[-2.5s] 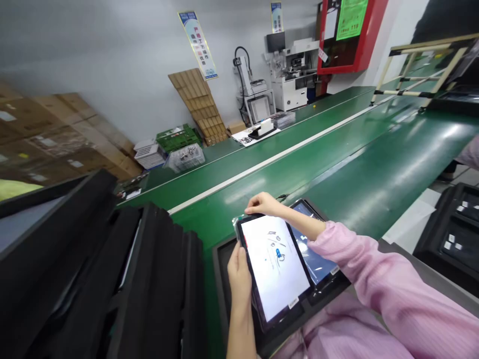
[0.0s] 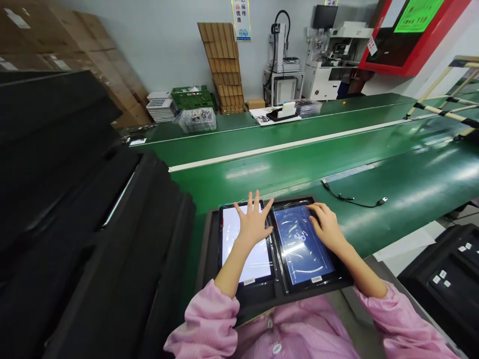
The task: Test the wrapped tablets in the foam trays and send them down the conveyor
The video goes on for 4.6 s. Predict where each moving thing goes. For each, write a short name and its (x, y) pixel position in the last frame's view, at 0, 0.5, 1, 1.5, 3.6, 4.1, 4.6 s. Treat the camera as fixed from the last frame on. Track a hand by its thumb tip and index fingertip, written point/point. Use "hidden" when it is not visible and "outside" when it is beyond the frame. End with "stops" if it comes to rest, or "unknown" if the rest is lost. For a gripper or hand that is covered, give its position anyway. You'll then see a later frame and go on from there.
black foam tray: (274, 254) (274, 254) (274, 254) (268, 249) (253, 174) (267, 173) (267, 173)
wrapped tablet: (245, 246) (245, 246) (245, 246) (245, 246) (229, 176) (244, 176) (244, 176)
left hand: (273, 225)/(271, 198) (261, 215)/(255, 204) (212, 252)/(218, 246) (229, 267)/(221, 250) unknown
right hand: (310, 216)/(303, 208) (323, 225)/(317, 217) (325, 235)/(317, 233) (306, 285)/(305, 267) (256, 191)/(257, 189) outside/(156, 315) unknown

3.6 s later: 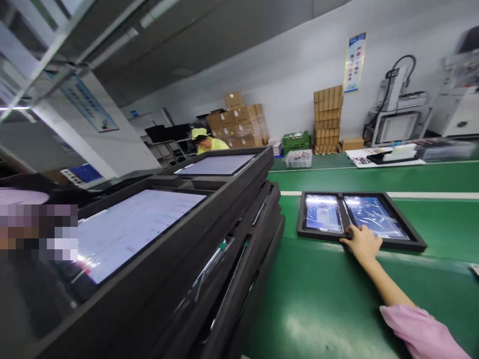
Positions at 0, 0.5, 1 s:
black foam tray: (348, 218) (369, 224) (369, 224)
wrapped tablet: (323, 213) (340, 219) (340, 219)
stack of black foam trays with tablets: (180, 224) (180, 224) (186, 233)
right hand: (346, 237)/(347, 235) outside/(265, 302) (190, 346)/(221, 261)

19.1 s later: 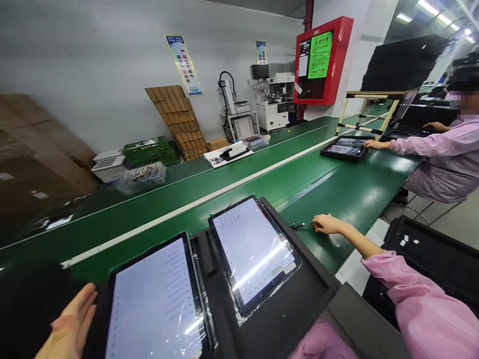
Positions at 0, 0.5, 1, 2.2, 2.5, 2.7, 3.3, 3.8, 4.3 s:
short black USB cable: hidden (331, 219) hidden hidden hidden hidden (306, 213) (213, 167) (126, 257)
short black USB cable: (301, 226) (290, 223) (278, 199) (221, 206) (221, 207) (222, 206) (227, 205) stops
right hand: (317, 228)/(316, 229) (302, 228)/(299, 225) (258, 191)/(258, 193) (216, 217)/(227, 207) (216, 219)/(228, 209) (218, 212)/(231, 209) (297, 205)/(295, 208) (215, 169)/(212, 171) (132, 261)/(136, 259)

